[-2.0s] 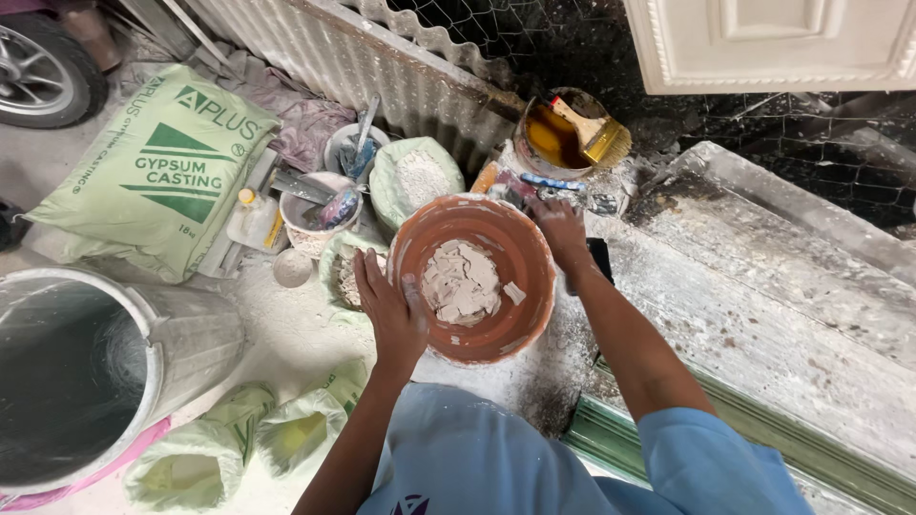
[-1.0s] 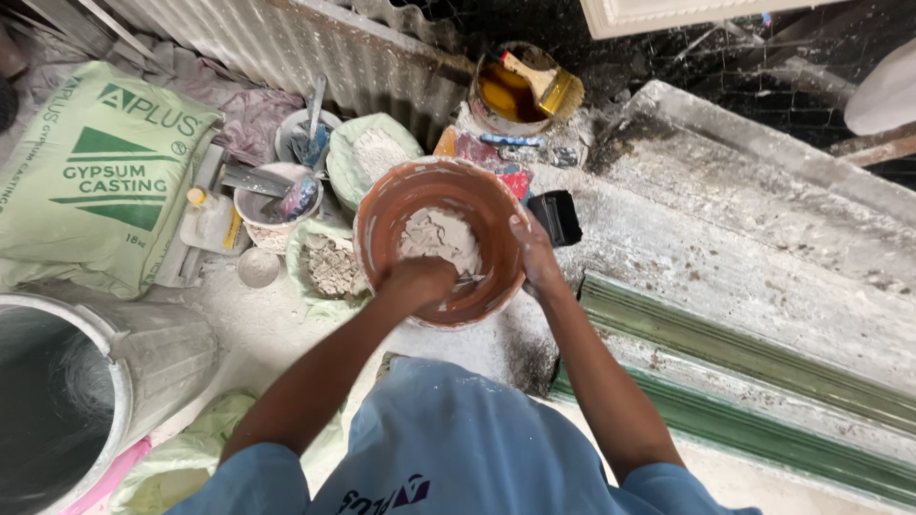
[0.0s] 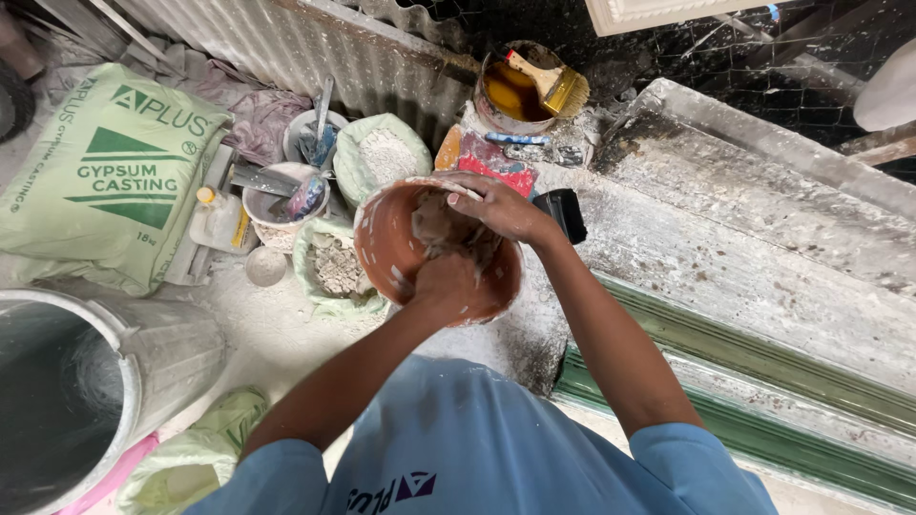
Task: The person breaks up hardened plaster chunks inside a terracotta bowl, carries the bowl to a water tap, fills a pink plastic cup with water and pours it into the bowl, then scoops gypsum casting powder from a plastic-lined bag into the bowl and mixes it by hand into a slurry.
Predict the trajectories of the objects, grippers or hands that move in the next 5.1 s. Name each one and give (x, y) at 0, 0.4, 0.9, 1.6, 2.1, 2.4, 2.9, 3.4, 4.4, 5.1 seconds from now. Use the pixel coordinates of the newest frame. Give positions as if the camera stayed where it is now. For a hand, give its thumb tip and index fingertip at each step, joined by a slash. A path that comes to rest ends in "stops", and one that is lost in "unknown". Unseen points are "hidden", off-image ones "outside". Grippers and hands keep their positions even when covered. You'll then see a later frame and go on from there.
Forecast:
terracotta bowl: (438, 252) (433, 244) (432, 252) (432, 242) (432, 238) (437, 240) (456, 236) (461, 240) (440, 239) (445, 235)
scraper with purple handle: (452, 232) (430, 216) (428, 244) (413, 191) (394, 230) (418, 238) hidden hidden (494, 267) (436, 300)
hardened plaster chunks: (452, 227) (466, 240) (464, 262) (451, 263) (454, 257) (454, 258) (470, 253) (471, 270) (419, 245) (431, 239)
left hand: (464, 272)/(459, 276) (430, 243)/(432, 246) (436, 258)/(430, 263) (384, 208)/(393, 191) (383, 238)/(394, 232) (398, 240)/(401, 236) (435, 251)/(439, 255) (480, 242)/(475, 244) (482, 289)/(479, 289) (450, 324)/(447, 316)
right hand: (450, 200)/(440, 179) (445, 193)/(430, 174) (429, 195)/(416, 177) (422, 175)/(414, 161) (422, 172)/(418, 163) (428, 168)/(424, 157) (472, 163)/(463, 155) (483, 172)/(474, 164) (462, 175)/(456, 163) (476, 171)/(475, 161)

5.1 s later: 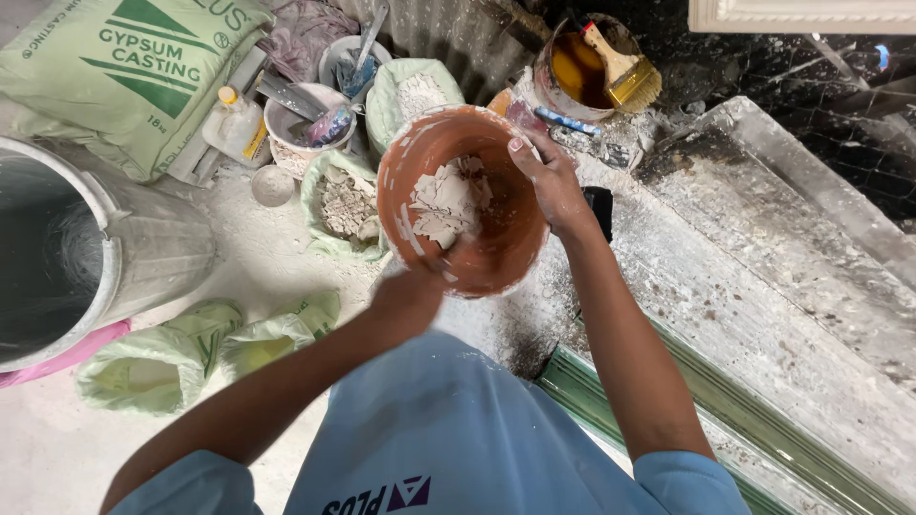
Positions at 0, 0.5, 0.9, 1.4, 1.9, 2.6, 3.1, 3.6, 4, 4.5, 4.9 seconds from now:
terracotta bowl: (464, 202) (457, 194) (454, 205) (456, 203) (463, 203) (457, 207) (442, 214) (457, 183) (368, 86) (329, 96) (318, 95)
scraper with purple handle: (435, 266) (468, 262) (438, 277) (390, 194) (404, 241) (432, 167) (445, 172) (458, 177) hidden hidden hidden
hardened plaster chunks: (449, 202) (446, 191) (444, 190) (450, 188) (449, 193) (448, 207) (461, 222) (474, 198) hidden hidden hidden
left hand: (443, 293)/(442, 285) (425, 280)/(440, 251) (401, 287)/(415, 261) (366, 230)/(377, 198) (386, 250)/(402, 228) (401, 185)/(414, 173) (426, 205)/(421, 207) (424, 208)/(433, 175) (391, 162)/(382, 134) (376, 151)/(365, 119) (371, 153)/(360, 128)
right hand: (513, 143)/(514, 133) (509, 136)/(509, 127) (493, 145)/(492, 132) (504, 147)/(506, 137) (511, 143)/(514, 133) (491, 148)/(494, 129) (460, 151)/(458, 133) (532, 189)/(546, 132) (440, 182)/(413, 108) (400, 161)/(353, 110) (378, 162)/(348, 124)

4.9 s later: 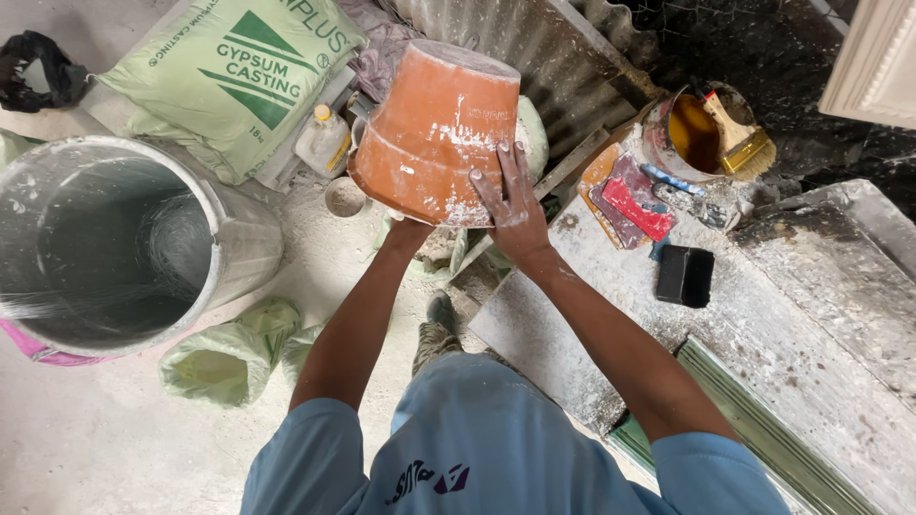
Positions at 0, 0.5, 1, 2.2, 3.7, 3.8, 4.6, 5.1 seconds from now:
terracotta bowl: (438, 134) (443, 141) (460, 128) (556, 182) (548, 316) (541, 312) (529, 307) (551, 280)
scraper with purple handle: hidden hidden hidden (417, 251) (653, 199) stops
wide paintbrush with wooden handle: (739, 139) (739, 139) (739, 139) (739, 139) (739, 139) (739, 139) (713, 119) (700, 82)
left hand: (465, 185)/(457, 160) (473, 194)/(465, 172) (470, 196)/(462, 180) (424, 265)/(416, 262) (642, 192)/(652, 179) (682, 160)/(669, 158) (673, 141)/(683, 131) (678, 67)/(673, 40)
right hand: (478, 198)/(466, 165) (487, 205)/(475, 184) (492, 200)/(503, 176) (597, 241)/(596, 224) (601, 358)/(609, 340) (596, 351)/(604, 333) (592, 341)/(596, 325) (600, 311)/(583, 308)

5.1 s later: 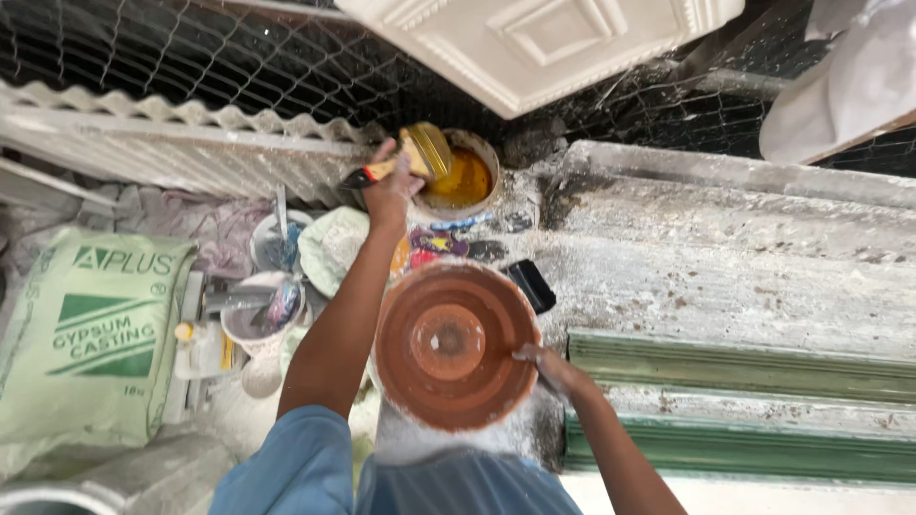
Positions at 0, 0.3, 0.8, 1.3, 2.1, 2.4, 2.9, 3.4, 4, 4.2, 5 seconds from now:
terracotta bowl: (457, 345) (446, 330) (419, 345) (429, 341) (420, 349) (430, 341) (417, 343) (421, 346) (427, 337) (420, 345) (419, 342)
wide paintbrush with wooden handle: (406, 160) (344, 225) (411, 327) (461, 404) (433, 373) (430, 381) (423, 418) (434, 386) (474, 425) (409, 414) (437, 397)
left hand: (408, 140)/(394, 121) (322, 214)/(321, 186) (431, 327)/(418, 318) (456, 352)/(440, 344) (432, 333)/(422, 315) (433, 346)/(421, 324) (411, 373)/(403, 361) (441, 329)/(423, 309) (471, 372)/(454, 358) (404, 378)/(400, 365) (435, 340)/(424, 327)
right hand: (509, 345)/(501, 348) (504, 340)/(495, 348) (488, 365)/(484, 308) (497, 363)/(494, 306) (489, 369)/(479, 301) (498, 366)/(498, 305) (477, 375)/(484, 315) (491, 350)/(474, 292) (497, 367)/(503, 310) (476, 380)/(492, 317) (499, 372)/(497, 311)

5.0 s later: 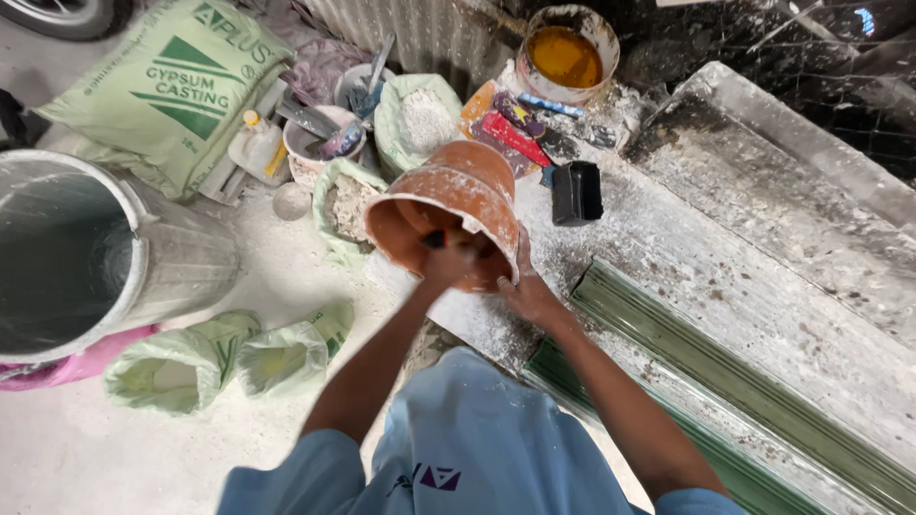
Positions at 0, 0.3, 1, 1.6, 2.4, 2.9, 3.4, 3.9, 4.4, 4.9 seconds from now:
terracotta bowl: (445, 216) (442, 213) (446, 214) (438, 216) (466, 221) (465, 227) (464, 251) (459, 246) (450, 245) (449, 246)
wide paintbrush with wooden handle: (442, 240) (466, 259) (456, 259) (447, 260) (444, 251) (425, 252) (464, 254) (467, 258) (472, 248) (450, 202)
left hand: (461, 215)/(457, 201) (471, 238)/(463, 228) (438, 231)/(438, 218) (455, 240)/(446, 237) (457, 253)/(458, 238) (448, 256)/(444, 236) (487, 266)/(488, 262) (473, 253)/(491, 247) (478, 237)/(480, 226) (505, 216)/(481, 185)
right hand: (501, 281)/(530, 225) (494, 275)/(529, 220) (511, 270)/(534, 206) (491, 277)/(522, 226) (519, 269)/(537, 237) (510, 289)/(548, 245) (521, 237)/(543, 207) (476, 187)/(462, 167) (460, 186)/(446, 170) (460, 186)/(446, 168)

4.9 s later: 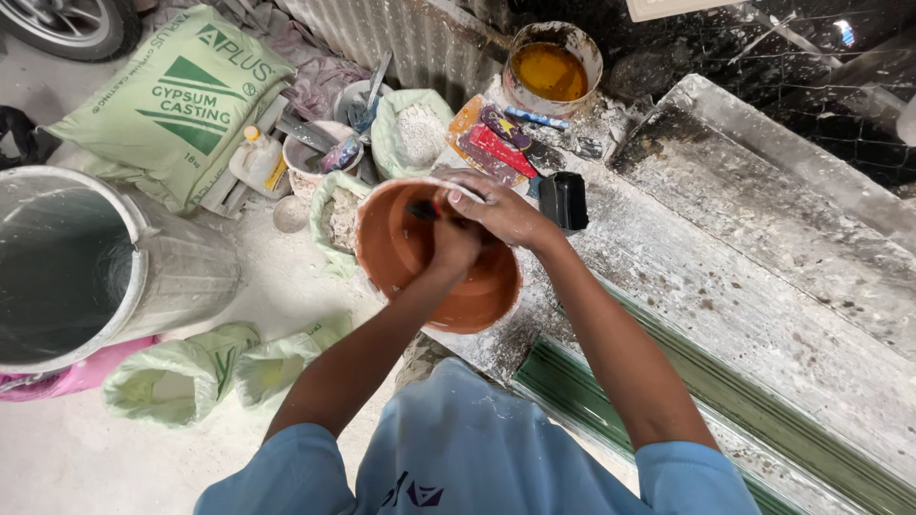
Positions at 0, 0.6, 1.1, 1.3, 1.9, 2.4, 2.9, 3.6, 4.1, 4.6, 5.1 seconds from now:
terracotta bowl: (438, 256) (431, 253) (430, 241) (431, 242) (429, 242) (434, 248) (437, 257) (435, 251) (435, 244) (467, 300) (549, 370)
wide paintbrush with wooden handle: (441, 213) (455, 272) (460, 244) (449, 263) (457, 274) (452, 271) (445, 210) (486, 282) (468, 270) (521, 81) (567, 91)
left hand: (496, 227)/(471, 197) (464, 255)/(469, 255) (438, 231)/(444, 226) (440, 273)/(436, 260) (465, 297)/(447, 289) (454, 292)/(430, 299) (449, 227)/(445, 236) (478, 285)/(475, 275) (475, 291)/(455, 296) (527, 89)/(530, 90) (572, 81)/(573, 82)
right hand: (447, 198)/(435, 180) (429, 195)/(419, 176) (431, 169)/(432, 158) (436, 165)/(429, 156) (443, 163)/(439, 161) (469, 176)/(456, 173) (449, 191)/(436, 178) (453, 184)/(458, 173) (475, 171)/(477, 167) (527, 318)/(536, 311) (563, 432)/(575, 424)

